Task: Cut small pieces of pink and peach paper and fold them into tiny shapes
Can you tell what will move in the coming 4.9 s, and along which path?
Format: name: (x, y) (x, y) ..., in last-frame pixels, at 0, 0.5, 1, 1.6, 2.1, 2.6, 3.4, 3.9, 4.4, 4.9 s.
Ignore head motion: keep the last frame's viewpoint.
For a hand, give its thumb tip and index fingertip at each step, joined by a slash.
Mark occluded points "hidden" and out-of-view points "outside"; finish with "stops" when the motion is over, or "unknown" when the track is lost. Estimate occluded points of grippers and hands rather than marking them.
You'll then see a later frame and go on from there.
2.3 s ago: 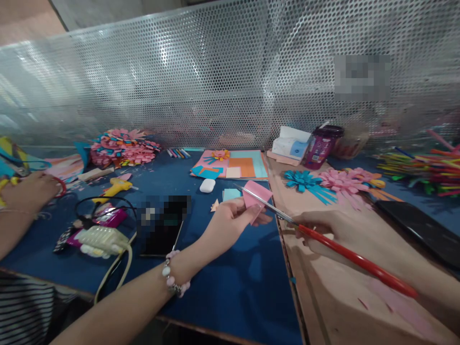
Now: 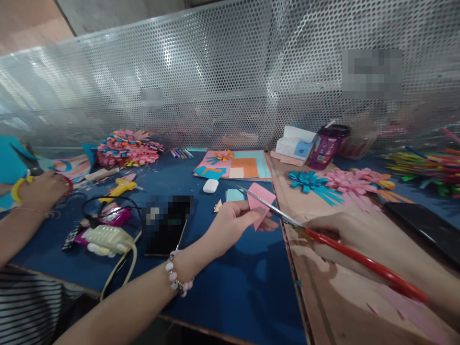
large scissors with red and yellow handles: hidden (309, 233) (307, 233) (306, 233) (292, 236) (270, 254) stops
small pink paper piece: (260, 203) (260, 204) (260, 203) (259, 204) (222, 176) (215, 179) (220, 181) (225, 187) (228, 188) (235, 190)
small pink paper offcut: hidden hidden hidden hidden (242, 197) (242, 197) (242, 197) (241, 197) (270, 198) hidden
left hand: (266, 208)/(273, 214) (265, 208)/(272, 215) (266, 209)/(271, 215) (265, 209)/(271, 215) (230, 180)/(237, 183) (215, 172)/(222, 176) (227, 182)/(228, 181) (232, 190)/(233, 189) (233, 189)/(234, 189) (238, 189)/(239, 192)

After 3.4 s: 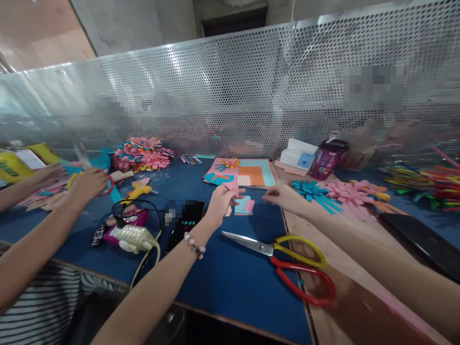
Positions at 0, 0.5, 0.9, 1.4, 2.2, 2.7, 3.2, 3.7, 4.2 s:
small pink paper piece: (232, 189) (235, 194) (238, 195) (245, 197) (247, 200) (248, 199) (245, 196) stops
small pink paper offcut: (249, 205) (250, 204) (277, 206) hidden hidden hidden hidden hidden hidden
left hand: (239, 190)/(240, 190) (242, 197)/(242, 196) (243, 197)/(244, 197) (249, 197)/(249, 200) (246, 194)/(249, 198) (249, 201)/(251, 196) (242, 198)/(245, 195) (244, 194)/(248, 192) (247, 196)/(248, 193)
right hand: (262, 197)/(264, 201) (249, 205)/(254, 203) (277, 205)/(280, 207) unknown

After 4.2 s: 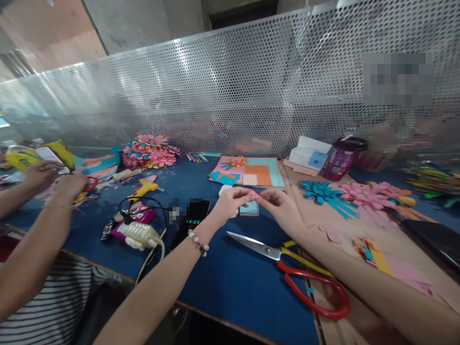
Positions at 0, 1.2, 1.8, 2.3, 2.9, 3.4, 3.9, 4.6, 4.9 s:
right hand: (259, 198)/(260, 198) (259, 200)/(260, 199) (261, 198)/(257, 197) (260, 199)/(258, 199) (260, 199)/(259, 200) (257, 198)/(258, 202) (258, 198)/(258, 203) (257, 198)/(259, 204) (255, 201)/(254, 205)

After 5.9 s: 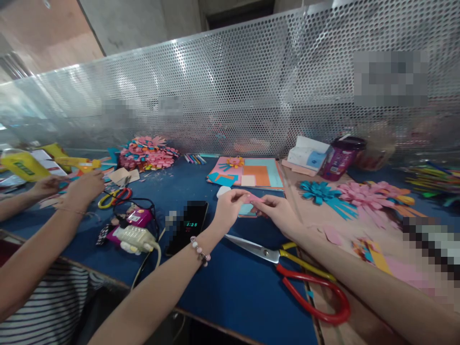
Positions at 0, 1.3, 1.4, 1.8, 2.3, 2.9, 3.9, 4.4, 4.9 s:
right hand: (255, 201)/(256, 209) (259, 198)/(256, 208) (260, 197)/(258, 207) (262, 195)/(262, 206) (255, 199)/(257, 210) (252, 205)/(260, 214) stops

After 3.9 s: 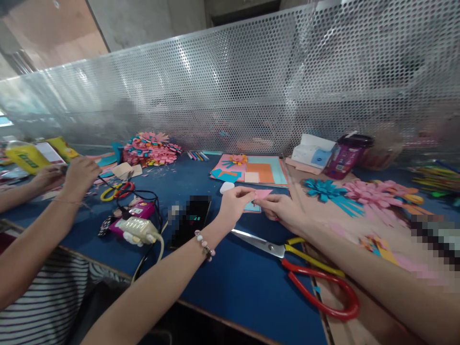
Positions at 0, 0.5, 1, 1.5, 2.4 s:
small pink paper piece: (261, 196) (261, 195) (261, 194) (262, 195) (251, 195)

